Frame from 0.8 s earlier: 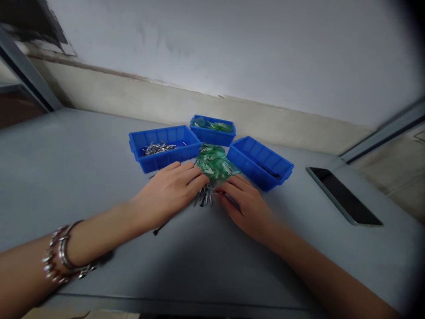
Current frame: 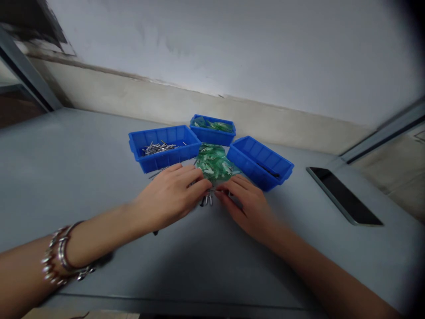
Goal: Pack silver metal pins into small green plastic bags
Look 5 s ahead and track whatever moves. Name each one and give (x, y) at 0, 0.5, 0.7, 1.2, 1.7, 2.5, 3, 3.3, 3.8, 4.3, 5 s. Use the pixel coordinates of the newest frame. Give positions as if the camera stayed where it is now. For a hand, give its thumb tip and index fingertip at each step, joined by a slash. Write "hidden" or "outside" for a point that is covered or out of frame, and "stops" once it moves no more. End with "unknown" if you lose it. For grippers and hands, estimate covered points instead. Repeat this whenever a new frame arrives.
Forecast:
left hand: (207, 189)/(205, 192) (209, 195)/(206, 193) (210, 195)/(206, 193) (209, 194)/(211, 193) (196, 169)/(201, 165) (170, 152)/(164, 147) (172, 152)/(165, 151) (193, 179)/(189, 177) (184, 184)/(185, 185) (174, 177)/(183, 177) (193, 185)/(202, 191)
right hand: (218, 192)/(215, 197) (219, 192)/(216, 199) (219, 191)/(215, 197) (220, 192)/(214, 196) (225, 196)/(217, 196) (227, 208)/(218, 208) (226, 208)/(216, 209) (222, 204)/(214, 204) (221, 203)/(212, 206) (220, 203)/(212, 206) (217, 198)/(213, 197)

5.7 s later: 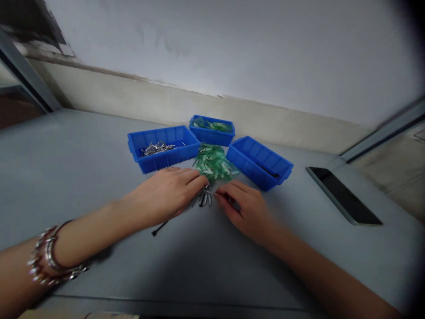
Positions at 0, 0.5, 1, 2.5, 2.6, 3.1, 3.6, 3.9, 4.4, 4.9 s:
silver metal pin: (212, 194) (209, 195) (209, 194) (209, 195) (209, 195) (187, 154) (165, 151) (165, 151) (165, 154) hidden
left hand: (194, 190)/(200, 191) (204, 197)/(199, 196) (205, 197)/(199, 195) (207, 199)/(200, 197) (208, 198)/(200, 197) (189, 158)/(177, 158) (171, 150)/(156, 153) (168, 151)/(152, 157) (168, 152)/(153, 155) (195, 172)/(189, 170)
right hand: (218, 194)/(214, 201) (218, 193)/(214, 200) (216, 193)/(213, 194) (218, 194)/(212, 200) (217, 195)/(212, 200) (222, 199)/(215, 192) (230, 209)/(219, 204) (229, 210)/(218, 206) (230, 211)/(217, 208) (225, 200)/(217, 195)

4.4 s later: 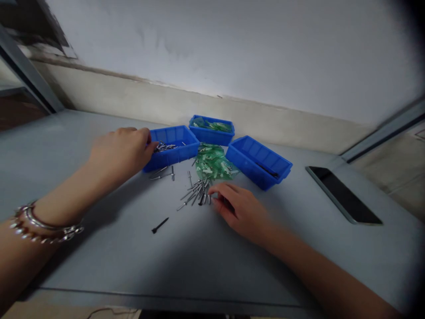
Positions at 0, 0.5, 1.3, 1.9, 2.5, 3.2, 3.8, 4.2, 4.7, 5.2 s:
left hand: (158, 142)/(144, 146) (183, 160)/(178, 160) (183, 179)/(180, 177) (185, 185)/(187, 180) (185, 179)/(190, 176) (186, 182)/(186, 182) (180, 179)/(186, 183) (188, 176)/(194, 179) (191, 178)/(197, 180) (194, 184)/(194, 182)
right hand: (217, 199)/(206, 196) (213, 189)/(206, 185) (213, 188)/(207, 183) (210, 189)/(205, 184) (213, 187)/(209, 177) (210, 186)/(205, 182) (210, 187)/(204, 182) (208, 182)/(202, 176) (201, 182)/(199, 186) (202, 180)/(200, 188)

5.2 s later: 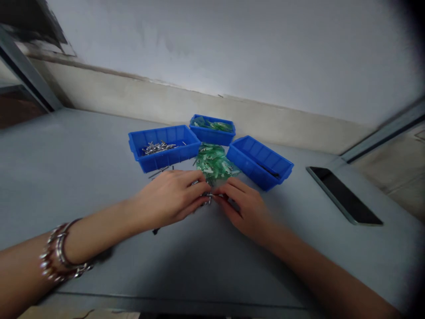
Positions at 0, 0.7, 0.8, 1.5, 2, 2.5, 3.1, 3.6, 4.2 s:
small bunch of silver metal pins: (211, 195) (209, 195) (209, 195) (209, 196) (209, 196) (210, 195) (196, 167) (164, 151) (166, 154)
left hand: (209, 198)/(207, 194) (208, 194)/(205, 194) (208, 194)/(205, 194) (209, 198)/(207, 194) (209, 197)/(205, 194) (210, 197)/(206, 194) (195, 170)/(189, 169) (164, 152)/(155, 154) (164, 154)/(156, 154)
right hand: (216, 193)/(213, 201) (214, 197)/(210, 198) (213, 198)/(210, 199) (216, 196)/(210, 201) (217, 195)/(211, 199) (213, 197)/(211, 200) (218, 199)/(213, 199) (228, 210)/(218, 209) (225, 211)/(217, 213)

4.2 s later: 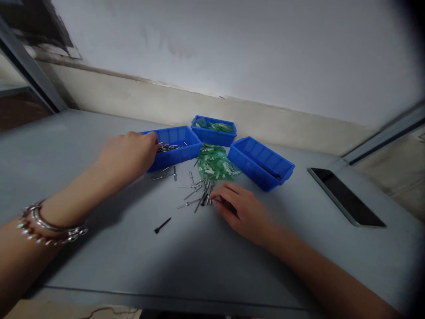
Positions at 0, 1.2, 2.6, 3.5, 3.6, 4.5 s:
left hand: (158, 144)/(151, 146) (153, 146)/(147, 155) (188, 183)/(188, 182) (197, 186)/(193, 190) (198, 187)/(194, 191) (188, 178)/(193, 183)
right hand: (217, 200)/(209, 203) (217, 200)/(210, 203) (212, 189)/(206, 183) (202, 185)/(204, 194) (201, 185)/(205, 195) (205, 181)/(207, 192)

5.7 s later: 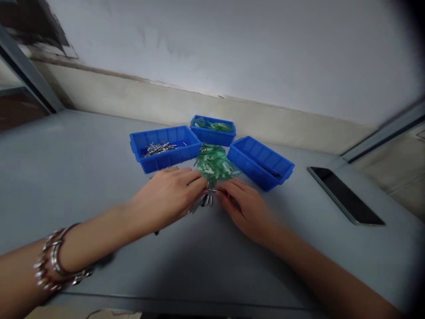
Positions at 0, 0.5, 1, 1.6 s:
left hand: (204, 190)/(199, 194) (206, 197)/(203, 197) (191, 190)/(198, 193) (210, 195)/(207, 195)

